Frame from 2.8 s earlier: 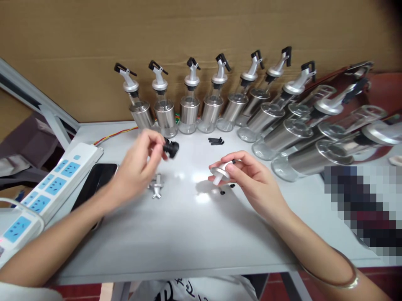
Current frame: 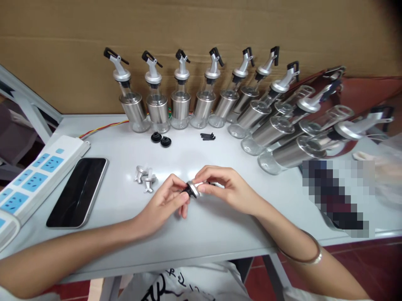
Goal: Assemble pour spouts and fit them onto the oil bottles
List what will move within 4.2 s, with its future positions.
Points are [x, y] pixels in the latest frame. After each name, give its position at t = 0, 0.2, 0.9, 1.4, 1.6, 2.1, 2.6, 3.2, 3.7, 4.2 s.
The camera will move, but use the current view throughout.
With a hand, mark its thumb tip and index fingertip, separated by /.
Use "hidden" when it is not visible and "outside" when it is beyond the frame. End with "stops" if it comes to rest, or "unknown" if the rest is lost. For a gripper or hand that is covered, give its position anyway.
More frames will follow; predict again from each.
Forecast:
silver pour spout: [194, 189] [194, 183] [193, 184] [192, 190] [191, 192] [191, 189] [192, 193] [191, 196] stops
black ribbed stopper: [189, 191] [190, 186] [194, 190] [194, 197] [193, 198] [193, 194] [192, 198] [193, 200] [194, 203] [194, 200]
left hand: [189, 192]/[184, 193] [186, 189]/[186, 187] [189, 195]/[180, 193] [192, 203]/[180, 196] [192, 203]/[182, 197] [192, 201]/[184, 194] [190, 201]/[185, 196] [192, 210]/[184, 199] [188, 216]/[179, 201] [189, 209]/[177, 199]
right hand: [196, 188]/[192, 188] [198, 179]/[192, 178] [194, 194]/[179, 187] [193, 202]/[180, 195] [194, 208]/[184, 197] [198, 209]/[188, 194] [193, 209]/[190, 198] [194, 212]/[190, 202] [197, 217]/[186, 208] [195, 213]/[189, 203]

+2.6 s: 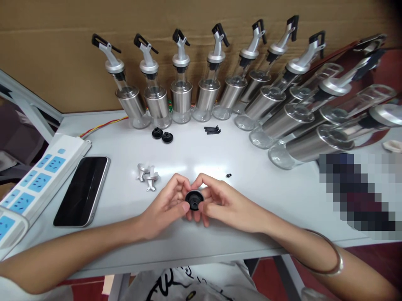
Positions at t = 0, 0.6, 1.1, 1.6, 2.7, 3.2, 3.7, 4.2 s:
black spout lever: [214, 132] [214, 132] [214, 132] [214, 132] [214, 132] [214, 132] [214, 154] [207, 178]
left hand: [193, 201]/[188, 195] [196, 210]/[186, 198] [191, 216]/[182, 201] [192, 208]/[180, 198] [200, 206]/[201, 191] [200, 205]/[202, 189] [197, 201]/[198, 187] [200, 207]/[195, 181]
right hand: [196, 209]/[194, 198] [198, 212]/[194, 202] [201, 217]/[189, 207] [199, 213]/[192, 203] [205, 180]/[204, 176] [214, 154]/[213, 136] [218, 155]/[208, 149] [209, 172]/[200, 174]

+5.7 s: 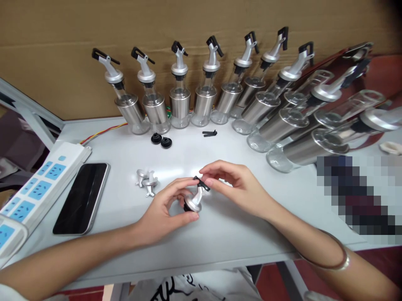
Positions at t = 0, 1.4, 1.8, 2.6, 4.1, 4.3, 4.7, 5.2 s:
silver pour spout: [195, 201] [192, 196] [192, 193] [192, 195] stops
black spout lever: [202, 183] [200, 179] [197, 181] [196, 183] [195, 184] [194, 185] [192, 187] [191, 188]
left hand: [199, 216]/[200, 185] [197, 209]/[190, 175] [196, 206]/[191, 175] [197, 210]/[190, 181] [198, 211]/[191, 179] [198, 212]/[192, 180] stops
right hand: [204, 181]/[200, 178] [206, 184]/[200, 184] [203, 190]/[197, 187] [197, 205]/[199, 193] [198, 202]/[206, 200] [198, 203]/[208, 202] stops

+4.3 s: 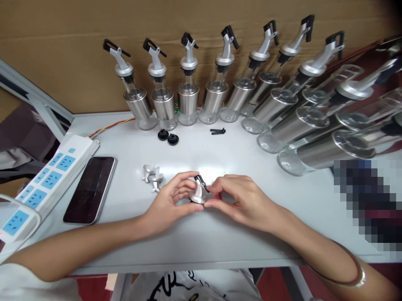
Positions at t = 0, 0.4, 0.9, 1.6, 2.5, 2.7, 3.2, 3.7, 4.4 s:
silver pour spout: [198, 195] [198, 195] [198, 195] [196, 195] [197, 198] [198, 200] [199, 197] [201, 202] [208, 203]
black spout lever: [203, 183] [202, 184] [202, 185] [200, 185] [201, 188] [202, 190] [204, 188] [209, 193] [219, 200]
left hand: [204, 211]/[199, 177] [203, 212]/[199, 177] [204, 213]/[199, 178] [205, 214]/[197, 179] [205, 219]/[195, 182] [206, 223]/[195, 187] [204, 217]/[199, 178] [207, 223]/[193, 193] [205, 222]/[207, 206]
right hand: [205, 201]/[215, 201] [205, 202]/[215, 201] [204, 201]/[215, 202] [205, 202]/[214, 203] [203, 204]/[204, 193] [203, 207]/[198, 187] [203, 206]/[199, 181] [203, 213]/[201, 185] [203, 217]/[205, 194]

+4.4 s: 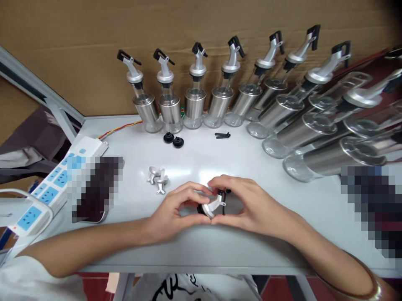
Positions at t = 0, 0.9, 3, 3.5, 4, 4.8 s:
silver pour spout: [213, 206] [229, 186] outside hidden hidden hidden
black ribbed stopper: [202, 209] [215, 184] hidden hidden hidden hidden
black spout lever: [224, 203] [242, 190] outside hidden hidden hidden
glass oil bottle with steel sleeve: [355, 127] [355, 127] [355, 127] hidden hidden [221, 212]
left hand: [210, 225]/[211, 209] [157, 187]/[157, 177] [199, 214]/[209, 205] [201, 217]/[208, 204] [204, 259]/[215, 194] [212, 248]/[218, 205]
right hand: [208, 220]/[210, 197] [221, 190]/[230, 176] outside unknown

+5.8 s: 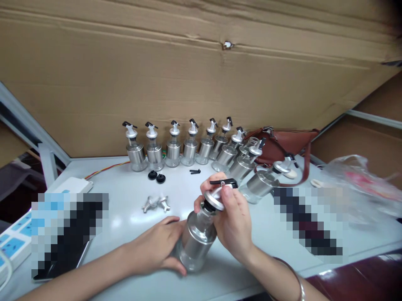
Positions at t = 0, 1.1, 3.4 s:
silver pour spout: [215, 197] [208, 199] [362, 142]
black spout lever: [222, 182] [209, 185] [384, 134]
glass oil bottle with steel sleeve: [197, 238] [197, 243] [305, 160]
left hand: [195, 279]/[197, 235] [194, 280]/[193, 235] [189, 263]/[196, 232]
right hand: [223, 183]/[211, 185] [213, 201]/[194, 196] [307, 141]/[339, 139]

